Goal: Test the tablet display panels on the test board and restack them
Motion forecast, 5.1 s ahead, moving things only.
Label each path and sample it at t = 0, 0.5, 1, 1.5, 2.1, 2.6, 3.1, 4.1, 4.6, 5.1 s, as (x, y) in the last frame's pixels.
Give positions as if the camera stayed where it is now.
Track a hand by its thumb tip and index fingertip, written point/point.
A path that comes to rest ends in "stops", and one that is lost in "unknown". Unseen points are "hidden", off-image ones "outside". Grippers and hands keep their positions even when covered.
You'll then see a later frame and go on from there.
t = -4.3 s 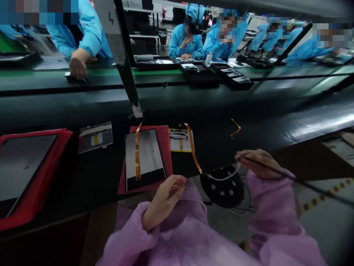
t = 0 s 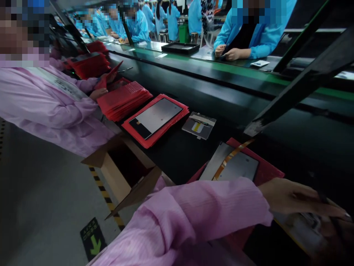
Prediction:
left hand: (332, 219)/(348, 222) (348, 233)/(353, 225) (324, 206)/(321, 206) (332, 201)/(314, 201) (327, 213)/(315, 211) (338, 236)/(331, 236) outside unknown

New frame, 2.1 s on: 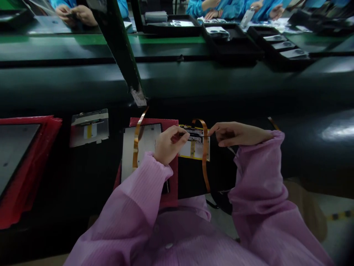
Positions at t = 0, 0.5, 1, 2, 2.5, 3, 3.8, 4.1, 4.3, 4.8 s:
black and white connector cable: (230, 149) (242, 155) (257, 167) (309, 168) (271, 112) (236, 117) (227, 114) (218, 112) (219, 111) (208, 118)
yellow-edged test board: (194, 143) (194, 143) (194, 143) (194, 143) (194, 143) (194, 143) (194, 143) (197, 144) (199, 145) (208, 157)
left hand: (190, 134)/(188, 137) (200, 143)/(200, 144) (238, 129)/(232, 132) (266, 122)/(260, 128) (220, 108)/(218, 110) (210, 114)/(209, 115) (201, 111)/(200, 112) (191, 146)/(187, 132) (194, 154)/(189, 135) (209, 171)/(201, 149)
right hand: (218, 145)/(207, 136) (224, 135)/(217, 139) (246, 116)/(235, 116) (287, 174)/(273, 163) (260, 111)/(260, 112) (230, 119)/(231, 122) (215, 110)/(216, 112) (210, 114)/(212, 113) (207, 116)/(210, 114) (197, 127)/(198, 126)

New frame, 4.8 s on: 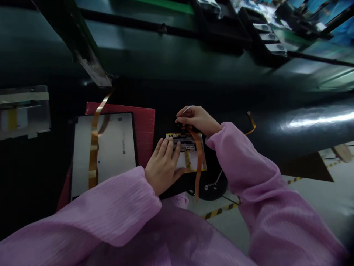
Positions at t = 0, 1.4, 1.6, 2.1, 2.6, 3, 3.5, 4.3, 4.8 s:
black and white connector cable: (189, 108) (194, 114) stops
left hand: (186, 167)/(179, 143) (184, 163)/(180, 142) (183, 160)/(179, 140) (183, 160)/(180, 138) (183, 161)/(180, 138) (183, 160)/(180, 138) (183, 161)/(180, 138) (184, 161)/(182, 136) (183, 158)/(180, 136)
right hand: (176, 119)/(177, 117) (180, 128)/(179, 129) stops

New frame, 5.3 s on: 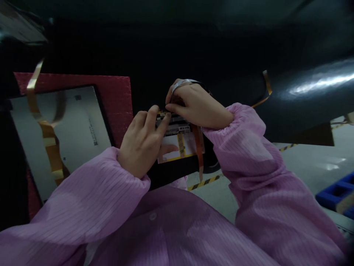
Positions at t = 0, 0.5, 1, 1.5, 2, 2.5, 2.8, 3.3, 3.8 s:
black and white connector cable: (185, 81) (185, 84) (187, 83) (211, 102) (207, 105) (213, 110) (195, 122) (175, 127) (188, 126)
yellow-edged test board: (179, 135) (177, 136) (178, 136) (178, 135) (174, 131) (170, 113) (170, 104) (167, 99) (167, 99)
shiny gold ribbon cable: (46, 127) (46, 127) (46, 127) (46, 127) (46, 127) (46, 127) (46, 127) (46, 127) (45, 144)
left hand: (172, 141)/(170, 114) (179, 147)/(164, 113) (177, 145)/(167, 113) (173, 145)/(167, 114) (168, 162)/(171, 145) (166, 144)/(166, 125) (167, 137)/(165, 116) (127, 162)/(128, 146) (55, 155)/(36, 142)
right hand: (167, 106)/(168, 109) (167, 107)/(168, 113) (170, 106)/(164, 106) (229, 123)/(229, 107) (223, 141)/(226, 144) (234, 156)/(229, 136) (224, 169)/(220, 152) (197, 165)/(199, 148) (198, 157)/(204, 141)

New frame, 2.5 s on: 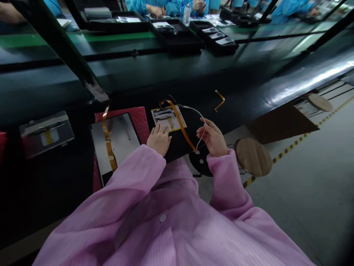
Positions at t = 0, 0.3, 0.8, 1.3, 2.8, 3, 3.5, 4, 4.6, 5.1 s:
black and white connector cable: (187, 107) (179, 111) (173, 122) (180, 123) stops
yellow-edged test board: (169, 119) (168, 114) (166, 112) stops
shiny gold ribbon cable: (107, 138) (107, 138) (107, 138) (102, 146) (104, 139) (106, 139) (91, 139) (78, 119) stops
tablet display panel on red sleeve: (116, 145) (116, 145) (116, 145) (116, 145) (116, 145) (116, 145) (116, 145) (116, 145) (107, 197) hidden
left hand: (170, 135)/(168, 126) (169, 131)/(166, 121) (150, 141)/(149, 135) (107, 151)/(98, 144) (112, 172)/(109, 168) (112, 168)/(111, 164) (99, 164)/(100, 167) (71, 194)/(82, 202) (92, 234)/(104, 218) unknown
right hand: (203, 124)/(201, 119) (198, 127)/(196, 123) (190, 140)/(190, 133) (191, 139)/(193, 131) (190, 142)/(198, 130) (173, 154)/(171, 142) (140, 176)/(129, 166) (145, 173)/(141, 177) (144, 201)/(138, 201) (113, 170)/(117, 154)

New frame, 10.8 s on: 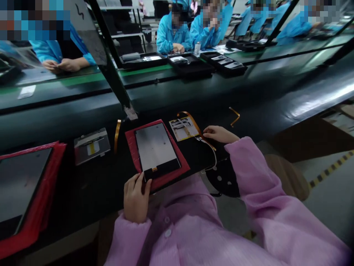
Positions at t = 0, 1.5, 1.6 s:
orange ribbon cable: (198, 129) (171, 126) (170, 127)
left hand: (150, 180)/(144, 173) (148, 149)/(148, 148) (154, 142)/(157, 143)
right hand: (204, 134)/(204, 134) (166, 128)/(167, 127) (165, 128)/(166, 128)

